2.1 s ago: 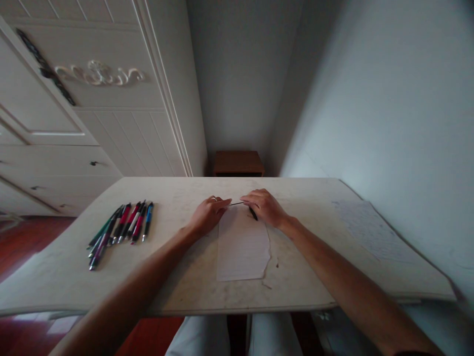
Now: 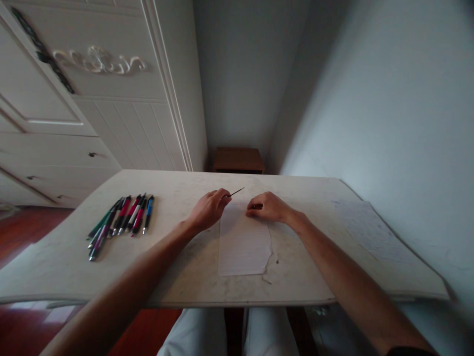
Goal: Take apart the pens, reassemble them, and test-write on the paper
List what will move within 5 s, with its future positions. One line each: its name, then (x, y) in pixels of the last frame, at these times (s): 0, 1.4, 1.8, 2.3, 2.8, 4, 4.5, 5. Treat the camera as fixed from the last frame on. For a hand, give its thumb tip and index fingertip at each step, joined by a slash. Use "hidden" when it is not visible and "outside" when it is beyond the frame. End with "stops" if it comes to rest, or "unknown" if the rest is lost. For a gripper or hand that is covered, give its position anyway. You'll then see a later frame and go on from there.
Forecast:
black pen grip section: (254, 210) (254, 210) (254, 210) (254, 210) (254, 210) (254, 210) (253, 207) (254, 199)
right hand: (247, 213)/(247, 213) (252, 190)/(251, 191) (251, 194)/(250, 193) (248, 196)/(247, 196) (243, 203)/(244, 201) (268, 195)/(269, 193) (250, 212)/(251, 210) (253, 201)/(249, 201)

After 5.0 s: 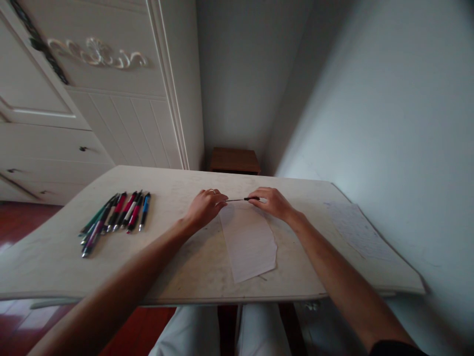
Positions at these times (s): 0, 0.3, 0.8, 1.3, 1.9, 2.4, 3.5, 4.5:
white click pen with refill: (228, 201) (228, 201) (228, 201) (230, 205) (232, 205) (234, 203) (233, 194) (235, 194)
black pen grip section: (252, 199) (251, 199) (249, 199) (239, 205) (241, 205) (240, 203) (246, 195) (249, 195)
left hand: (225, 203)/(228, 201) (225, 203)/(228, 201) (226, 203)/(229, 202) (232, 208)/(235, 200) (232, 206)/(236, 197) (234, 203)/(239, 195) (231, 193)/(226, 184) (230, 195)/(227, 186)
right hand: (250, 200)/(246, 200) (249, 200)/(246, 200) (247, 201)/(245, 201) (238, 208)/(236, 207) (237, 206)/(234, 206) (239, 200)/(236, 208) (249, 192)/(243, 197) (251, 193)/(245, 196)

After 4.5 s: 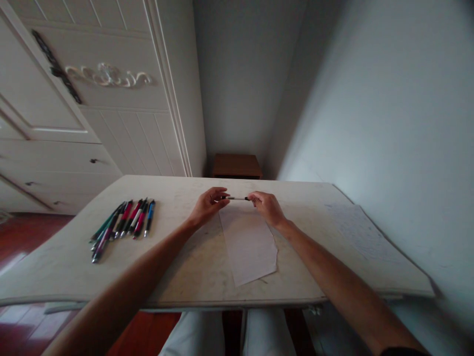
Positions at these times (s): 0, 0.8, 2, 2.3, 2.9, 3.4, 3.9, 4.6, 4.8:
left hand: (230, 200)/(227, 191) (227, 195)/(227, 205) (230, 199)/(228, 202) (231, 202)/(227, 192) (231, 202)/(229, 200) (231, 197)/(228, 197) stops
right hand: (250, 197)/(245, 200) (249, 198)/(244, 202) (248, 199)/(245, 203) (249, 198)/(245, 202) (248, 198)/(244, 203) (246, 199)/(242, 201) (243, 203)/(243, 196) (248, 198)/(250, 210) (249, 194)/(250, 206)

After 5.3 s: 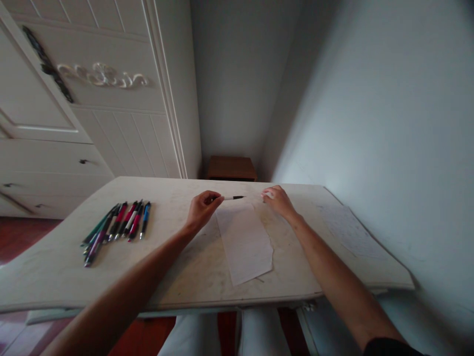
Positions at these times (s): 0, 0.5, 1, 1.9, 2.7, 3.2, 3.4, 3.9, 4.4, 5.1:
white click pen with refill: (227, 199) (227, 199) (228, 199) (232, 201) (234, 199) (235, 198) (235, 196) (235, 199) (234, 200) (205, 204)
black pen grip section: (238, 197) (239, 198) (239, 197) (242, 200) (244, 197) (244, 197) (246, 195) (245, 197) (243, 203) (207, 213)
left hand: (224, 197)/(221, 199) (223, 196)/(220, 204) (223, 195)/(220, 204) (230, 204)/(224, 191) (221, 195)/(223, 204) (222, 197)/(224, 203) (227, 203)/(223, 187) (225, 199)/(226, 200) (224, 196)/(224, 195) (201, 185)/(205, 188)
right hand: (263, 195)/(262, 193) (254, 198)/(253, 197) (252, 197)/(253, 191) (248, 197)/(246, 197) (250, 196)/(250, 194) (251, 196)/(250, 195) (252, 195)/(251, 193) (251, 195)/(251, 193) (248, 204)/(246, 202) (249, 197)/(243, 201)

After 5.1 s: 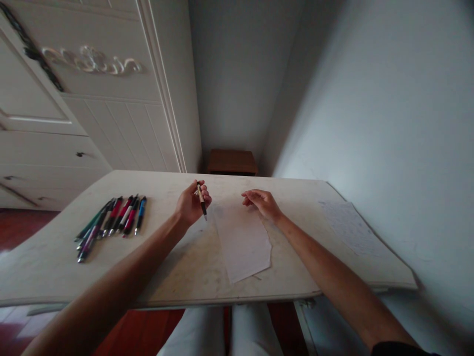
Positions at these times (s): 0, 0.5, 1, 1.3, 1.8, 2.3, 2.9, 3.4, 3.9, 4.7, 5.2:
white click pen with refill: (201, 200) (200, 210) (204, 214) (211, 205) (226, 204) (247, 185) (260, 190) (255, 198) stops
black pen grip section: (204, 209) (203, 219) (207, 223) (214, 215) (234, 212) (247, 202) (246, 192) (247, 203) stops
left hand: (198, 179)/(202, 182) (199, 187)/(202, 184) (202, 188)/(206, 187) (209, 187)/(213, 183) (221, 190)/(218, 192) (216, 185)/(221, 192) (226, 211)/(228, 209) stops
right hand: (247, 193)/(242, 197) (245, 194)/(240, 200) (245, 195)/(239, 202) (244, 195)/(239, 200) (234, 208)/(232, 216) (247, 195)/(248, 197) (250, 192)/(247, 190) (245, 202)/(244, 204) stops

